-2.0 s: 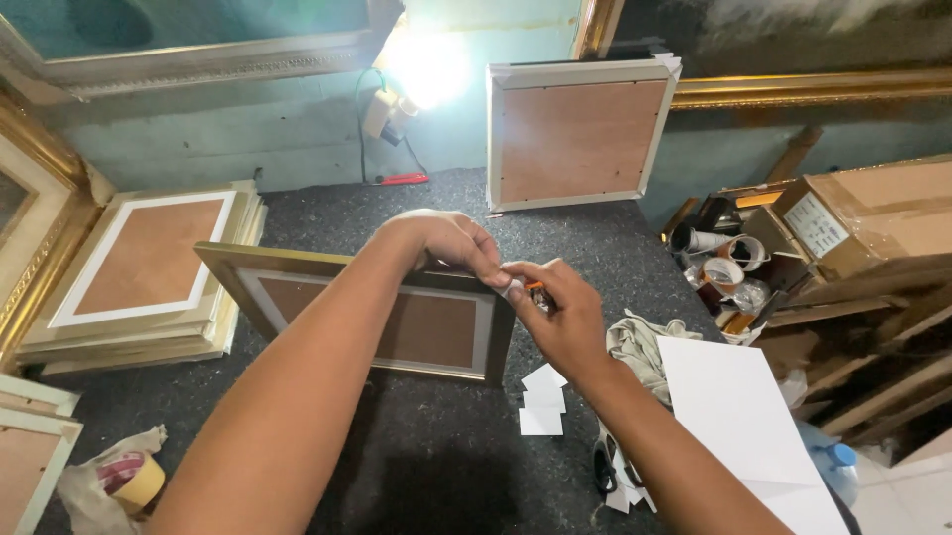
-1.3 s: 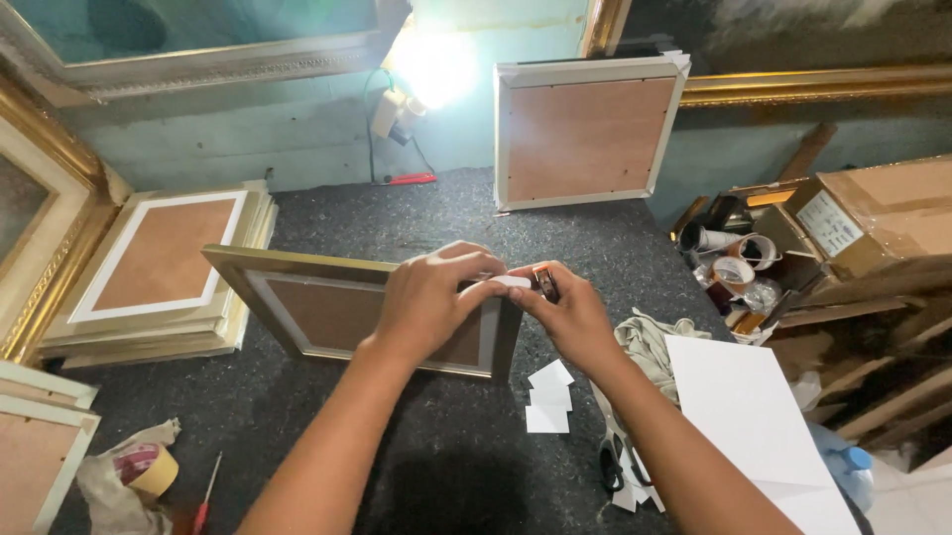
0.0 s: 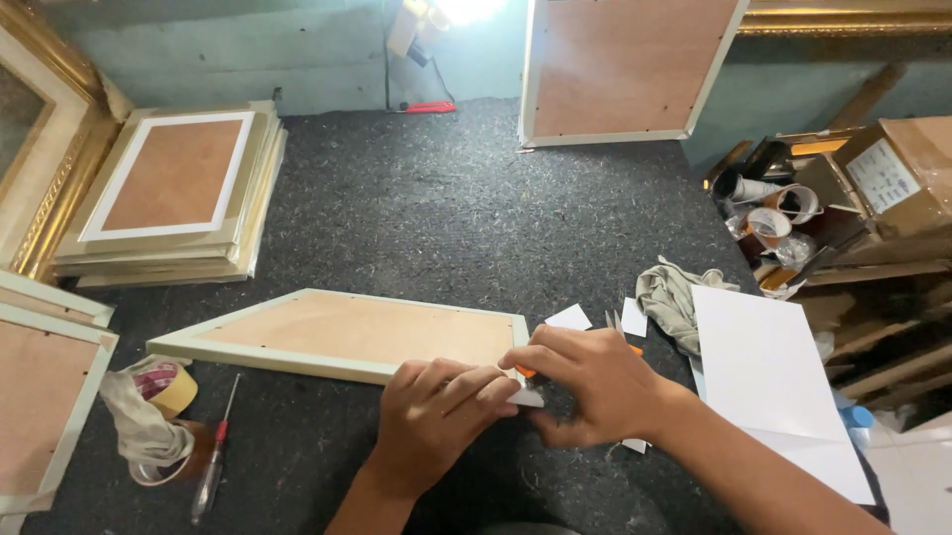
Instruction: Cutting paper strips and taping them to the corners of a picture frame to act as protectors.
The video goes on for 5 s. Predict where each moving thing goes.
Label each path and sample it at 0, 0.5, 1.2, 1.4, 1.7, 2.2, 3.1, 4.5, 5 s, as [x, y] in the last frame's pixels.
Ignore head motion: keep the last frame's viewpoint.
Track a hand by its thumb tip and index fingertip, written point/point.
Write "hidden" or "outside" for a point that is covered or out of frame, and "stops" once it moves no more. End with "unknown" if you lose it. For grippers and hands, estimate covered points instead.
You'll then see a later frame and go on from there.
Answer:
gold picture frame with white mat: [364, 336] [367, 337] [368, 338] [365, 338] [348, 309] [402, 264] [454, 214] [429, 221] [431, 223]
orange and metal stapler: [573, 364] [567, 363] [566, 349] [557, 351] [559, 327] [613, 230] [662, 338] [593, 304] [646, 223]
small white paper piece: [525, 397] [527, 397] [525, 391] [524, 386] [523, 324] [582, 223] [618, 289] hidden hidden
small white paper piece: [568, 318] [568, 318] [568, 318] [568, 318] [568, 318] [568, 318] [568, 318] [571, 316] [611, 186]
left hand: [518, 403]/[512, 384] [518, 405]/[512, 384] [517, 402]/[497, 381] [515, 398]/[495, 376] [502, 342]/[492, 303] [347, 266]/[260, 248] [467, 145]/[418, 109] [471, 192]/[417, 174] [537, 212]/[539, 154]
right hand: [533, 408]/[505, 363] [523, 391]/[507, 371] [526, 388]/[517, 370] [526, 405]/[529, 348] [527, 334]/[517, 313] [592, 222]/[576, 221] [668, 290]/[633, 288] [579, 307]/[583, 310] [616, 210]/[616, 209]

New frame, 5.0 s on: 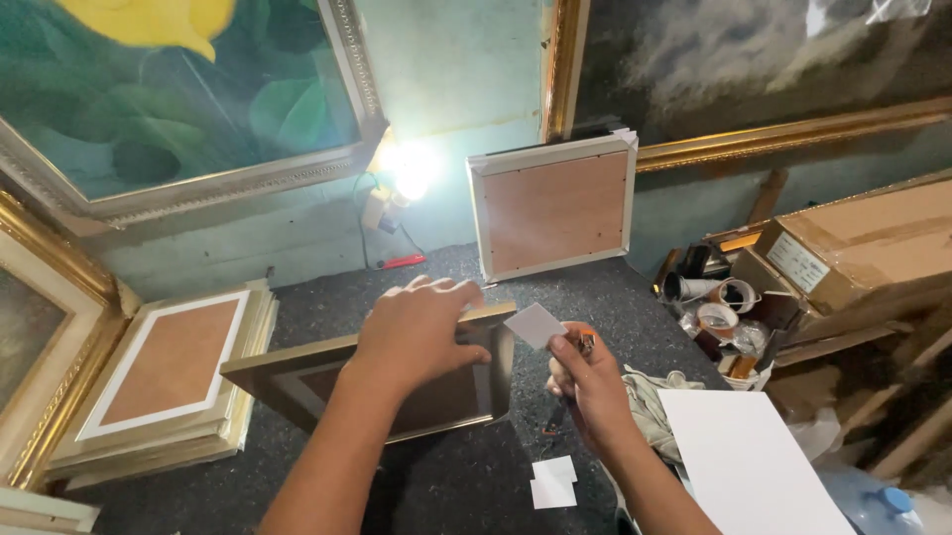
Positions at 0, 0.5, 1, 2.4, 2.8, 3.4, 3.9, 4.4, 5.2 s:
gold picture frame with white mat: [394, 379] [380, 371] [379, 361] [355, 431] [386, 509] outside outside outside outside
orange and metal stapler: [580, 346] [558, 336] [549, 327] [575, 370] [614, 484] [635, 534] outside outside [590, 509]
small white paper piece: [535, 325] [500, 313] [493, 298] [512, 376] [549, 496] outside outside outside outside
left hand: [481, 355]/[476, 308] [491, 345]/[466, 316] [486, 308]/[454, 304] [512, 397]/[525, 373] [539, 505]/[546, 479] outside outside outside outside
right hand: [552, 339]/[554, 337] [524, 325]/[528, 327] [517, 312]/[522, 311] [530, 396]/[546, 360] [606, 389]/[586, 423] outside/[553, 518] outside outside [570, 484]/[552, 503]

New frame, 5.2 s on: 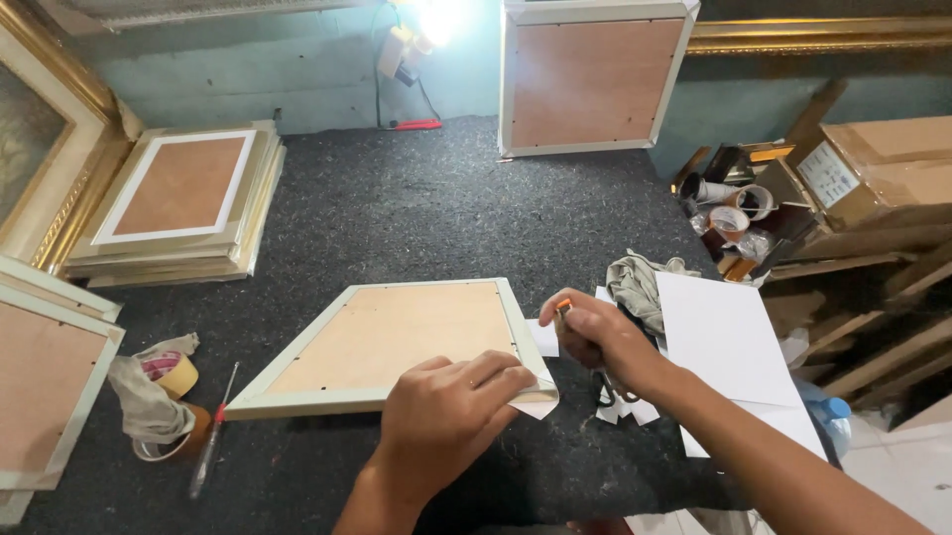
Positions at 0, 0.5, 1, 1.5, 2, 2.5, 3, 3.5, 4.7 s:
gold picture frame with white mat: [399, 345] [320, 269] [375, 219] [392, 194] [398, 168] [404, 170] [410, 182] [405, 184] [340, 241]
orange and metal stapler: [580, 334] [563, 289] [546, 212] [557, 172] [548, 172] [547, 164] [549, 147] [544, 142] [561, 238]
small white paper piece: [537, 401] [484, 295] [502, 200] [511, 158] [517, 135] [517, 120] [517, 131] [523, 133] [500, 264]
left hand: [510, 388]/[526, 383] [468, 307]/[486, 275] [491, 205]/[485, 187] [508, 166]/[488, 144] [506, 129]/[496, 121] [509, 112]/[501, 105] [522, 123]/[522, 121] [513, 127]/[515, 126] [490, 268]/[490, 258]
right hand: [566, 310]/[545, 329] [525, 310]/[524, 272] [503, 217]/[506, 192] [514, 174]/[525, 159] [538, 114]/[521, 143] [550, 89]/[523, 124] [525, 101]/[531, 129] [509, 137]/[510, 110] [545, 198]/[548, 231]

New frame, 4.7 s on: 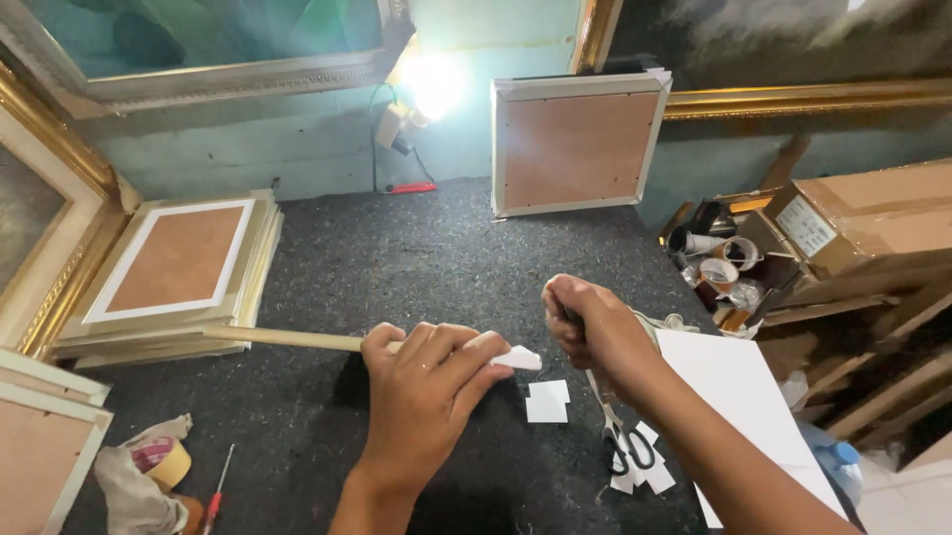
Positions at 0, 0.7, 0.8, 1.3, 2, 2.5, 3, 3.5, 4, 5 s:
gold picture frame with white mat: [357, 343] [370, 407] [370, 410] [370, 411] [365, 412] [363, 408] [363, 327] [476, 277] [521, 273] [373, 340]
orange and metal stapler: [573, 322] [543, 392] [547, 390] [557, 417] [554, 401] [531, 411] [495, 311] [646, 266] [662, 363] [564, 398]
small white paper piece: hidden hidden hidden hidden hidden hidden hidden [497, 373] [435, 382] [295, 403]
small white paper piece: [518, 358] [515, 452] [517, 456] [515, 461] [514, 465] [502, 459] [454, 302] [631, 248] [691, 278] [500, 366]
left hand: [508, 363]/[507, 352] [501, 460]/[498, 447] [505, 466]/[499, 450] [503, 470]/[496, 454] [500, 477]/[490, 464] [491, 470]/[469, 455] [383, 397]/[351, 372] [419, 299]/[324, 254] [498, 254]/[455, 243] [454, 321]/[424, 283]
right hand: [554, 284]/[559, 315] [528, 405]/[532, 404] [534, 393]/[541, 409] [505, 474]/[492, 427] [497, 476]/[501, 436] [502, 465]/[493, 401] [459, 310]/[453, 289] [634, 249]/[622, 263] [681, 301]/[667, 299] [555, 411]/[549, 398]

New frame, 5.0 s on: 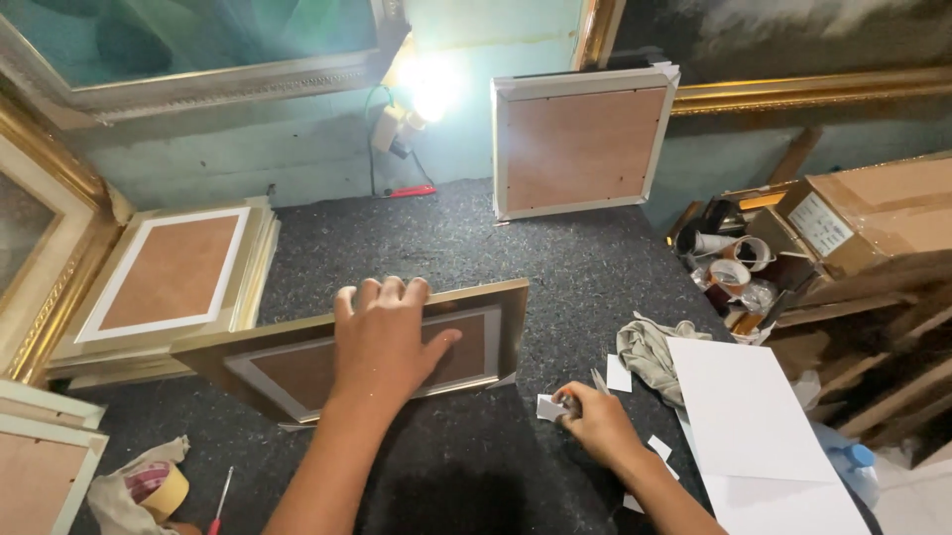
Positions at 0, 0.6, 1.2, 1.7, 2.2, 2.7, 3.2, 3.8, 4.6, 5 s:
gold picture frame with white mat: [372, 357] [363, 354] [359, 355] [362, 352] [364, 346] [364, 350] [362, 352] [358, 360] [361, 367] [343, 399]
orange and metal stapler: [571, 406] [577, 309] [570, 306] [569, 314] [566, 327] [518, 348] [513, 354] [545, 317] [583, 382] [573, 354]
small white paper piece: [550, 407] [515, 288] [509, 290] [512, 289] [510, 282] [506, 281] [505, 282] [506, 293] [515, 308] [531, 365]
left hand: [456, 334]/[424, 294] [503, 329]/[502, 286] [500, 305]/[499, 290] [511, 309]/[502, 290] [507, 293]/[489, 286] [505, 294]/[486, 286] [503, 295]/[484, 287] [507, 302]/[520, 274] [513, 315]/[513, 302] [533, 378]/[532, 367]
right hand: [562, 420]/[556, 406] [537, 303]/[551, 267] [519, 305]/[550, 262] [522, 308]/[543, 286] [540, 313]/[539, 305] [502, 344]/[526, 288] [498, 354]/[523, 293] [517, 311]/[534, 291] [581, 312]/[582, 342] [561, 368]/[556, 353]

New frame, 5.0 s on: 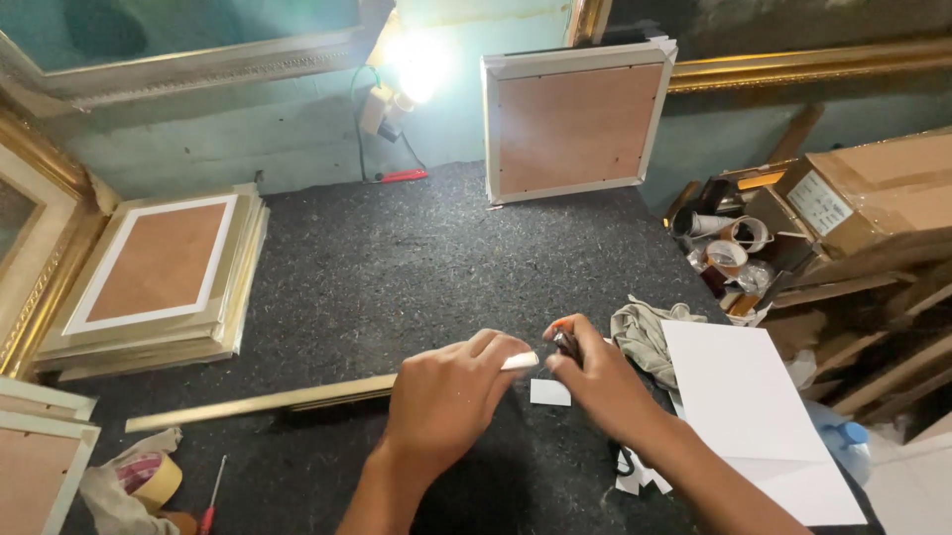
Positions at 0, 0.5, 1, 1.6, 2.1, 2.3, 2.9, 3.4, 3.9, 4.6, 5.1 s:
gold picture frame with white mat: [327, 395] [357, 450] [352, 458] [348, 451] [317, 388] [340, 357] [345, 342] [343, 339] [350, 345] [357, 341] [359, 337]
orange and metal stapler: [565, 345] [606, 426] [603, 427] [587, 427] [568, 388] [553, 375] [546, 334] [537, 311] [534, 287] [529, 292] [527, 283]
small white paper piece: [519, 360] [536, 466] [536, 482] [527, 479] [502, 373] [500, 324] [496, 301] [494, 297] [490, 300] [490, 291] [491, 280]
left hand: [523, 370]/[522, 359] [518, 455]/[528, 448] [514, 467]/[526, 461] [505, 468]/[517, 461] [492, 383]/[492, 368] [489, 324]/[479, 320] [485, 298]/[476, 292] [485, 292]/[481, 286] [492, 298]/[483, 286] [493, 289]/[486, 278] [498, 273]/[490, 268]
right hand: [553, 359]/[549, 343] [543, 465]/[529, 409] [549, 470]/[531, 429] [535, 464]/[526, 441] [551, 334]/[554, 363] [540, 319]/[533, 338] [519, 291]/[505, 291] [498, 279]/[511, 295] [504, 278]/[515, 304] [506, 271]/[503, 279] [510, 262]/[500, 273]

